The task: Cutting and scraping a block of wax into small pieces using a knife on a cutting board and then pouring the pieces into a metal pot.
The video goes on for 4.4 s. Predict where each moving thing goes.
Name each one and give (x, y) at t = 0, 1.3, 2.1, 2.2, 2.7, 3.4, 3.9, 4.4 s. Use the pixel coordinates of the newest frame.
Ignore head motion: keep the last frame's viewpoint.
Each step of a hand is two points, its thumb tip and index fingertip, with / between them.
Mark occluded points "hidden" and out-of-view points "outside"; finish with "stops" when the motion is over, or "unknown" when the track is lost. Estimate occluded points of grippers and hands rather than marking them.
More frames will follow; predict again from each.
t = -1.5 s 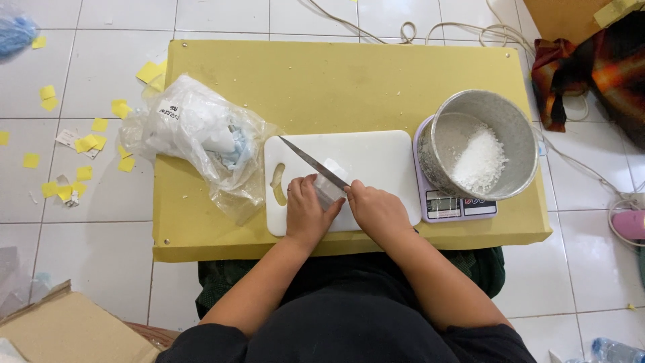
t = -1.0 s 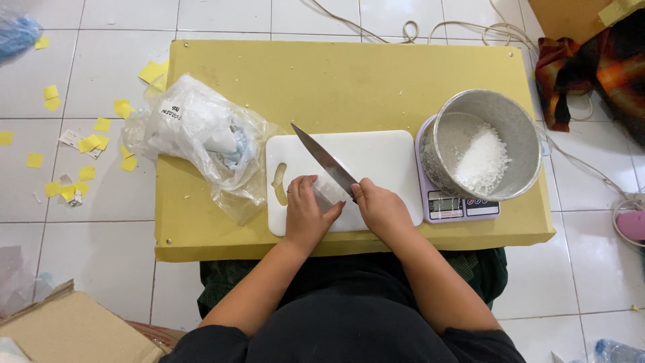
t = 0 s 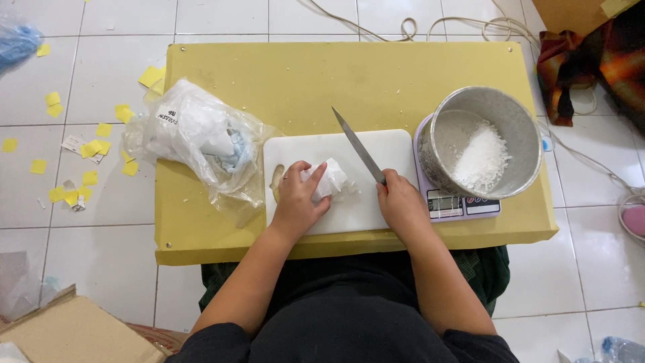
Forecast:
kitchen knife: (369, 162) (368, 167) (366, 167) (366, 167) (368, 163) (354, 197) (385, 183) (379, 187)
white wax chunk: (334, 176) (331, 182) (309, 192) (309, 192) (306, 182) (292, 178) (305, 187) (299, 188)
angular white wax chunk: (315, 183) (316, 176) (260, 156) stops
left hand: (327, 195)/(324, 166) (345, 194)/(325, 157) (267, 165)/(258, 143) (269, 168)/(267, 153) (306, 193)/(304, 168) (303, 188)/(287, 165) (318, 195)/(311, 176) (357, 186)/(356, 180)
right hand: (381, 185)/(385, 177) (370, 186)/(378, 166) (371, 186)/(379, 165) (371, 186)/(378, 165) (374, 184)/(380, 169) (371, 215)/(377, 211) (396, 208)/(402, 198) (388, 214)/(394, 203)

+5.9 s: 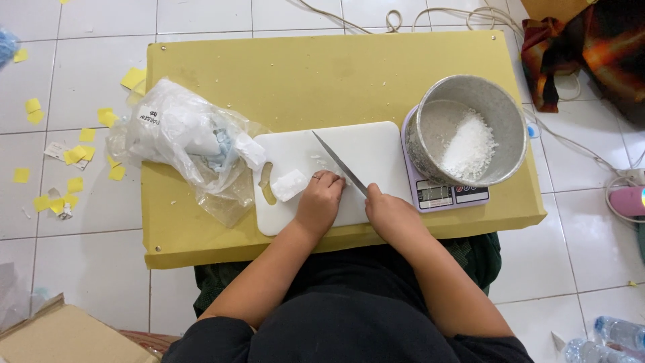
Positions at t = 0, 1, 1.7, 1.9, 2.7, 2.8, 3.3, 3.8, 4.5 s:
kitchen knife: (354, 178) (339, 174) (342, 177) (342, 176) (351, 186) (344, 195) (373, 176) (342, 192) (340, 189)
white wax chunk: (288, 185) (288, 185) (288, 185) (288, 185) (288, 185) (288, 185) (288, 185) (288, 185) (311, 185)
left hand: (343, 182)/(344, 181) (344, 184)/(342, 186) (345, 184)/(342, 186) (345, 185)/(342, 186) (323, 172)/(322, 164) (306, 160)/(304, 151) (320, 176)/(318, 157) (288, 175)/(296, 158) (311, 198)/(301, 173)
right hand: (370, 203)/(374, 200) (362, 200)/(363, 193) (361, 206)/(364, 203) (364, 203)/(365, 201) (363, 213)/(369, 205) (359, 221)/(363, 215) (381, 202)/(389, 195) (357, 221)/(363, 214) (353, 216)/(360, 212)

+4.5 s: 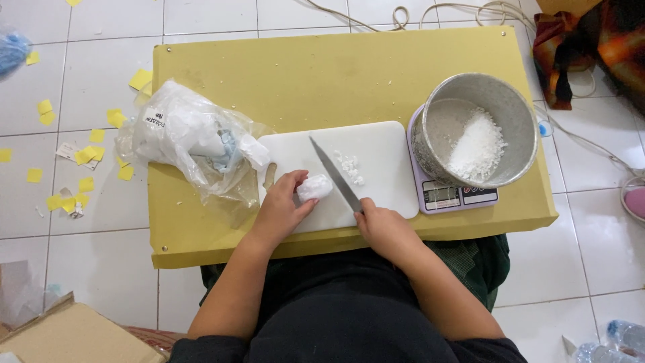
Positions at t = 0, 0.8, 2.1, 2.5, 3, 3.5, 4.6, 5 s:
kitchen knife: (345, 190) (355, 185) (332, 170) (328, 169) (347, 176) (342, 176) (331, 170) (329, 169)
white wax chunk: (314, 187) (321, 188) (330, 186) stops
left hand: (315, 198)/(305, 173) (328, 196)/(312, 177) (343, 193)/(330, 177) (342, 194)/(330, 178) (342, 195)/(335, 181) stops
right hand: (357, 217)/(365, 213) (368, 215)/(374, 207) (351, 195)/(356, 193) (346, 197)/(351, 190) (365, 201)/(374, 206) (361, 198)/(368, 201) (347, 192)/(355, 186) (344, 195)/(352, 188)

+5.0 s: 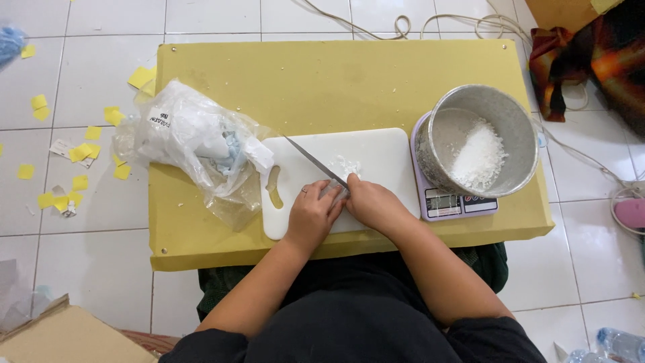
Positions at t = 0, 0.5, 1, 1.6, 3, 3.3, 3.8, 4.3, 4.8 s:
kitchen knife: (333, 175) (349, 183) (345, 185) (340, 180) (352, 175) (342, 183) (342, 183) (342, 181) (338, 178)
right hand: (347, 202)/(355, 194) (367, 207)/(373, 204) (367, 206)/(373, 208) (364, 199)/(366, 203) (367, 197)/(370, 191) (361, 205)/(366, 204) (362, 205)/(368, 208) (364, 202)/(368, 205) (358, 196)/(363, 196)

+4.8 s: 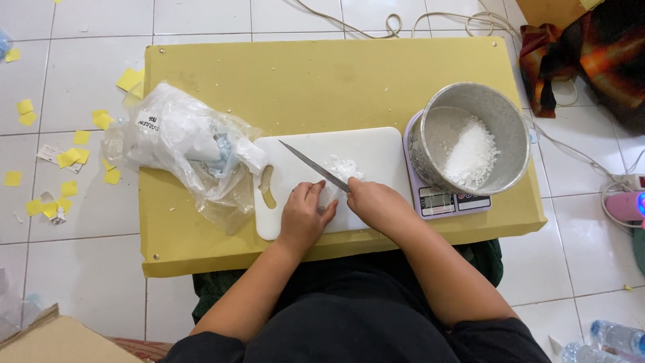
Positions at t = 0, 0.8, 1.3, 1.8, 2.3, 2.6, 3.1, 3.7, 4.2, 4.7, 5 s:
kitchen knife: (332, 178) (327, 175) (324, 173) (323, 173) (323, 176) (337, 179) (350, 172) (341, 201) (345, 187) (345, 192) (341, 188)
left hand: (336, 199)/(322, 186) (335, 198)/(322, 184) (336, 199)/(322, 183) (336, 199)/(322, 184) (335, 199)/(322, 183) (334, 200)/(321, 182) (336, 204)/(323, 184) (317, 209)/(312, 188) (329, 208)/(322, 191) (340, 202)/(323, 189) (340, 200)/(324, 189)
right hand: (352, 196)/(357, 196) (352, 201)/(349, 185) (350, 201)/(347, 182) (342, 202)/(344, 184) (342, 200)/(347, 190) (357, 202)/(361, 191) (362, 199)/(363, 183) (359, 222)/(360, 211) (363, 211)/(365, 201) (361, 213)/(366, 211) (359, 212)/(364, 211)

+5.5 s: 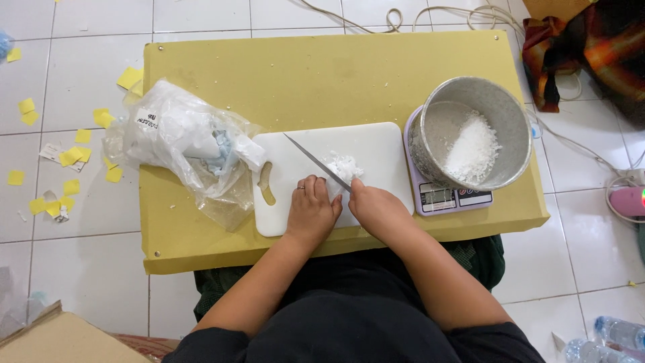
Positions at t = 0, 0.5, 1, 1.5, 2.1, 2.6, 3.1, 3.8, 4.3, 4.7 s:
white wax chunk: (332, 190) (332, 190) (331, 190) (331, 190) (319, 183) (304, 184) (322, 195) (328, 195) (327, 190) (327, 188)
left hand: (339, 197)/(324, 186) (338, 201)/(324, 186) (339, 200)/(324, 184) (339, 200)/(323, 182) (324, 191)/(312, 174) (314, 188)/(300, 173) (336, 209)/(325, 195) (337, 207)/(326, 193) (337, 201)/(333, 189) (335, 201)/(334, 189)
right hand: (363, 201)/(362, 202) (348, 198)/(354, 199) (350, 198)/(356, 188) (353, 197)/(359, 189) (353, 199)/(359, 190) (352, 203)/(357, 195) (357, 207)/(361, 200) (359, 209)/(363, 203) (360, 208)/(365, 206) (359, 203)/(365, 204)

